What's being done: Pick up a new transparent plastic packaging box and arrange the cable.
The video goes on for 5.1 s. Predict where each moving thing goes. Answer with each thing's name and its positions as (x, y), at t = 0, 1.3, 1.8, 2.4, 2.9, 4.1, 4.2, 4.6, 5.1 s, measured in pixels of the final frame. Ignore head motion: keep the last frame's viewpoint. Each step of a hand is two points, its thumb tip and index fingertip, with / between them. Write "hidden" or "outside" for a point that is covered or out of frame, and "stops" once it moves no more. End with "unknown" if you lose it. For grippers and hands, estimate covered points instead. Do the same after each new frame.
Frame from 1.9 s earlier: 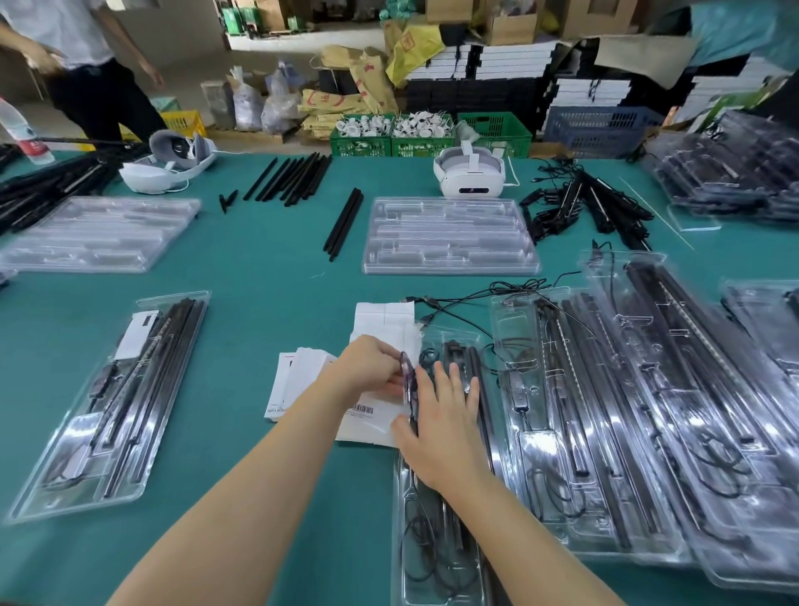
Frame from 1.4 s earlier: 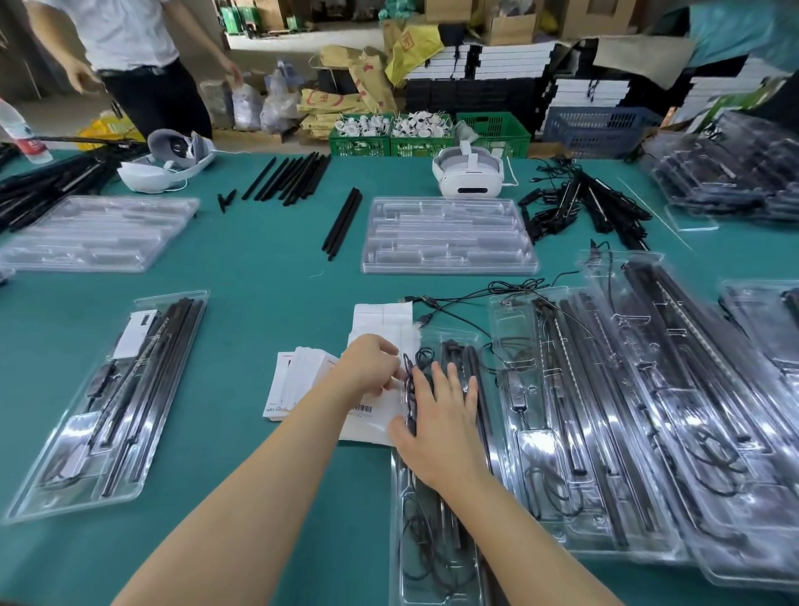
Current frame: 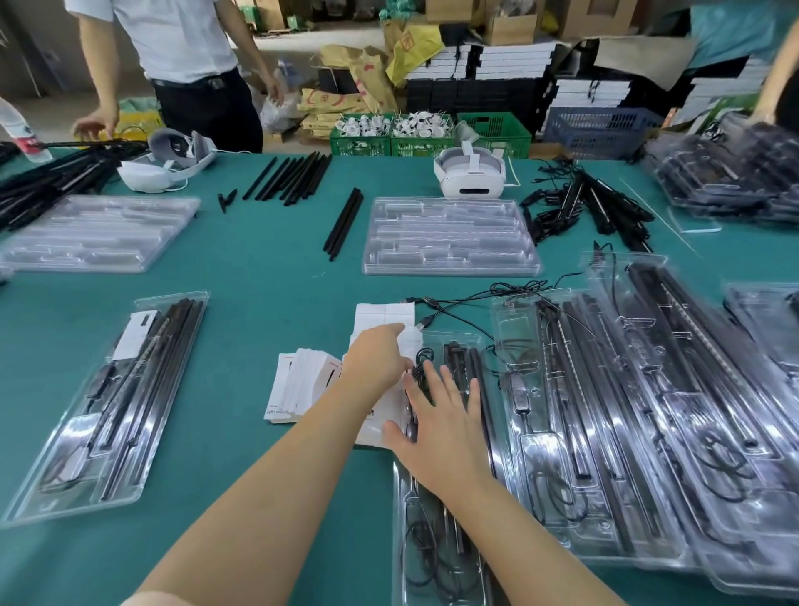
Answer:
clear plastic box with black rods: (447, 485) (451, 489) (457, 440) (470, 445) (466, 456) (438, 489) stops
black cable with inline controller: (421, 364) (423, 353) (413, 348) (430, 357) (427, 367) (402, 370) stops
small white instruction card: hidden hidden hidden hidden (353, 378) (356, 368) (367, 373) (379, 373) (386, 372)
left hand: (408, 358)/(398, 324) (423, 356)/(409, 368) (406, 334)/(407, 343) (386, 396)/(371, 362) (346, 383)/(326, 385) (339, 374)/(340, 388) (343, 379)/(346, 390) (364, 382)/(364, 384) (373, 380)/(371, 375)
right hand: (389, 418)/(406, 370) (404, 395)/(403, 364) (439, 372)/(464, 354) (462, 389)/(470, 377) (447, 382)/(492, 359) (363, 410)/(411, 381) (371, 406)/(411, 378) (387, 396)/(411, 388) (389, 396)/(410, 382)

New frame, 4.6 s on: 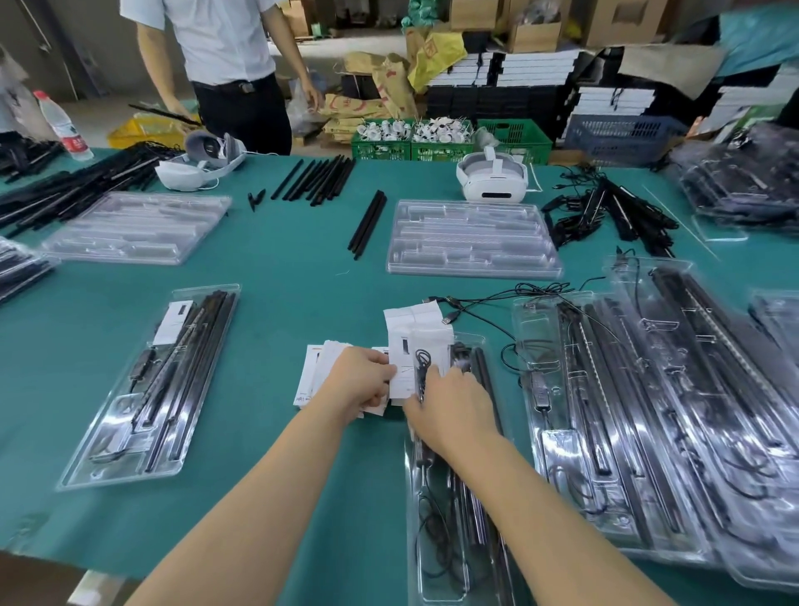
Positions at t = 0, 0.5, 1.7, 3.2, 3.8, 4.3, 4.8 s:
clear plastic box with black rods: (459, 477) (459, 478) (460, 477) (465, 457) (456, 446) stops
black cable with inline controller: (423, 365) (428, 365) (436, 362) (443, 353) hidden hidden hidden
small white instruction card: (404, 366) (410, 366) (428, 363) (431, 359) (415, 350) (409, 348) (410, 344)
left hand: (389, 374)/(390, 375) (398, 373)/(396, 368) (408, 344)/(409, 356) (436, 332)/(428, 336) (415, 323)/(406, 326) stops
right hand: (412, 388)/(435, 382) (414, 388)/(433, 376) (408, 396)/(435, 379) (408, 406)/(440, 378) (392, 403)/(423, 366) (387, 410)/(422, 369) (386, 413)/(422, 370)

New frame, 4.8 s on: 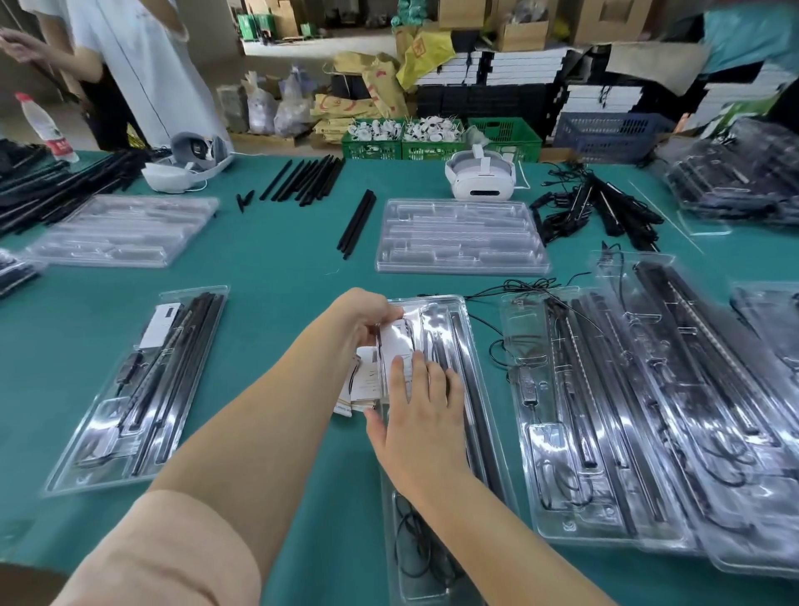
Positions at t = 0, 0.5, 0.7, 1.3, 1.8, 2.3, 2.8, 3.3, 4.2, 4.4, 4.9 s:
clear plastic box with black rods: (444, 440) (444, 435) (447, 412) (466, 371) (475, 376) (488, 385) (520, 415) stops
black cable with inline controller: hidden hidden hidden (476, 268) (484, 279) (496, 292) (513, 327) stops
small white instruction card: (397, 342) (399, 333) (403, 304) (480, 260) (488, 267) (501, 277) (517, 323) stops
left hand: (400, 317)/(395, 319) (394, 302)/(386, 297) (385, 267)/(383, 269) (447, 277)/(404, 259) (449, 286)/(403, 265) (456, 286)/(418, 273) (373, 367)/(366, 332) (368, 364)/(366, 356) (388, 377)/(366, 356) (401, 388)/(366, 353) (401, 388)/(366, 353)
right hand: (373, 411)/(410, 368) (374, 425)/(401, 347) (417, 386)/(420, 318) (498, 333)/(492, 306) (486, 361)/(487, 348) (496, 365)/(501, 358) (513, 367)/(545, 356) (412, 397)/(413, 380) (393, 404)/(404, 407) (396, 404)/(405, 408) (408, 398)/(416, 412)

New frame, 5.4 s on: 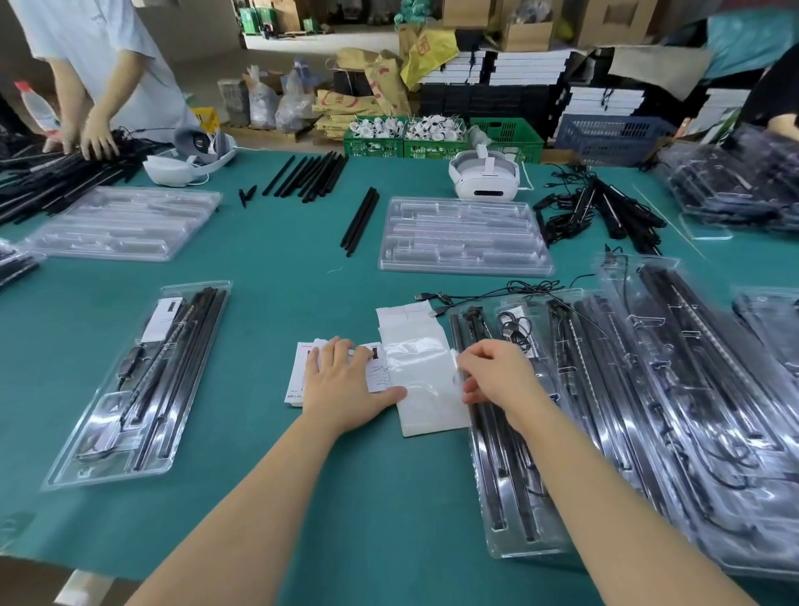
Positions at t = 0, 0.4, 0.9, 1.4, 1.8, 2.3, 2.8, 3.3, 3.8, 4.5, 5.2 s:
clear plastic box with black rods: (522, 419) (522, 419) (522, 419) (522, 419) (522, 419) (522, 419) (522, 419) (522, 419) (521, 412) (404, 323) (474, 336)
black cable with inline controller: (516, 329) (516, 329) (516, 329) (516, 329) (516, 329) (516, 329) (516, 329) (516, 329) (516, 333) (415, 266) (441, 293)
small white instruction card: (517, 325) (517, 325) (517, 325) (517, 325) (517, 325) (517, 325) (517, 325) (517, 325) (518, 330) (452, 246) (485, 233)
white barcode sticker: (459, 366) (522, 353) (532, 380) (520, 379) (566, 456) (567, 459) (566, 459) (566, 459) (559, 448) hidden hidden
left hand: (403, 388)/(370, 352) (380, 381)/(371, 338) (501, 369)/(493, 383) (512, 375)/(515, 385) (571, 456)/(555, 447) (570, 459)/(555, 438) (559, 426)/(546, 422) (572, 438)/(542, 404) (557, 523)/(548, 441) (359, 355)/(364, 328) (401, 409)/(402, 414)
right hand: (465, 362)/(458, 367) (529, 361)/(524, 353) (536, 389)/(540, 376) (576, 425)/(577, 418) (601, 468)/(593, 440) (563, 475)/(578, 439) (565, 490)/(555, 474) (606, 457)/(591, 443) (605, 436)/(592, 421) (551, 429)/(548, 436) (476, 357)/(470, 333)

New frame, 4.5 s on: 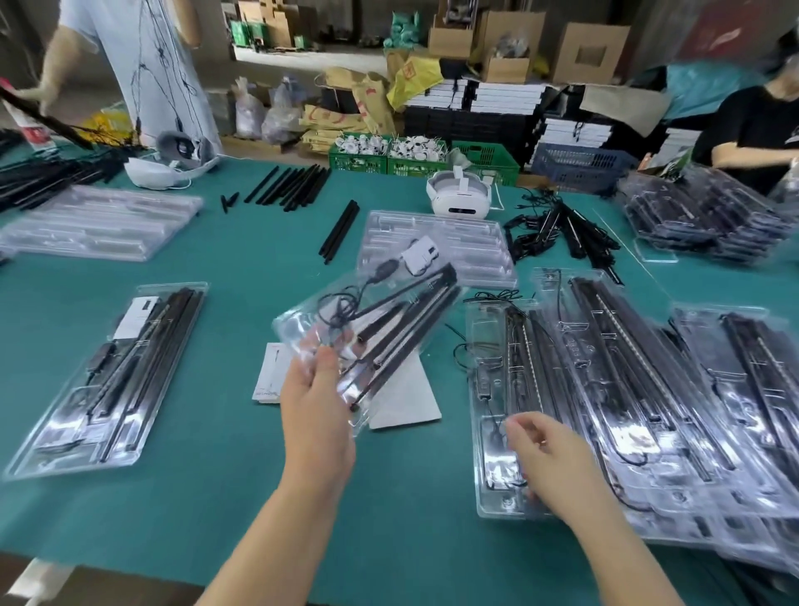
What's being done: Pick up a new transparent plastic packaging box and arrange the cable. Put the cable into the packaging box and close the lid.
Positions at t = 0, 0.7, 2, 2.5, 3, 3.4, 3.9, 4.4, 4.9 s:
clear plastic box with black rods: (372, 322) (436, 337) (126, 368) (120, 361) (108, 365) (116, 363) stops
black cable with inline controller: (385, 271) (407, 297) (94, 351) (107, 340) (98, 339) (90, 347) stops
small white instruction card: (419, 255) (449, 244) (128, 309) (142, 303) (141, 303) (126, 305) stops
clear plastic box with black rods: (634, 381) (634, 381) (634, 381) (634, 381) (634, 381) (634, 381) (628, 372) (646, 324) (514, 196)
black cable with inline controller: hidden hidden hidden hidden hidden hidden hidden (598, 290) (481, 197)
left hand: (328, 350)/(333, 324) (366, 402)/(367, 408) (73, 370)/(52, 371) (173, 381)/(150, 338) (158, 385)/(138, 340) (252, 328)/(234, 301) (590, 376)/(586, 386) (644, 322)/(621, 301) (496, 195)/(501, 205)
right hand: (503, 423)/(501, 430) (437, 356)/(434, 335) (406, 410)/(427, 395) (407, 412)/(430, 389) (413, 408)/(430, 391) (472, 369)/(466, 348) (651, 353)/(669, 355) (692, 321)/(695, 315) (554, 350)/(556, 328)

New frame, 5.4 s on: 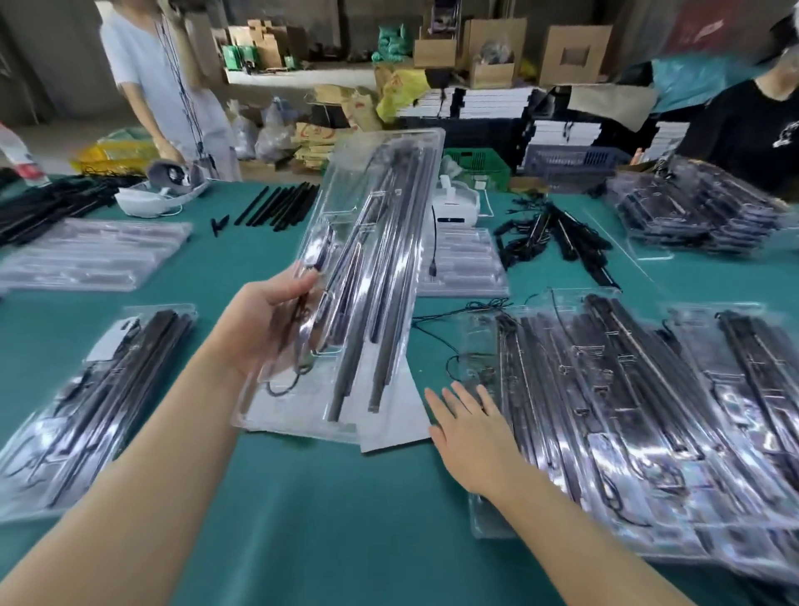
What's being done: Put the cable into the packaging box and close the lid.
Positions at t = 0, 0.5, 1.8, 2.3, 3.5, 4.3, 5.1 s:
clear plastic box with black rods: (350, 281) (351, 343) (363, 433) (364, 430) (354, 424) (328, 448) (328, 448)
black cable with inline controller: (320, 250) (322, 307) (278, 288) (289, 294) (284, 294) (293, 326) (332, 401)
left hand: (322, 283)/(334, 275) (333, 353)/(343, 321) (283, 282)/(287, 288) (288, 286)/(298, 292) (317, 314)/(327, 299) (304, 330)/(308, 324) (332, 427)/(329, 389)
right hand: (434, 421)/(431, 382) (452, 405)/(444, 378) (398, 406)/(407, 382) (406, 407)/(415, 383) (410, 408)/(423, 380) (436, 410)/(451, 374) (325, 382)/(319, 397)

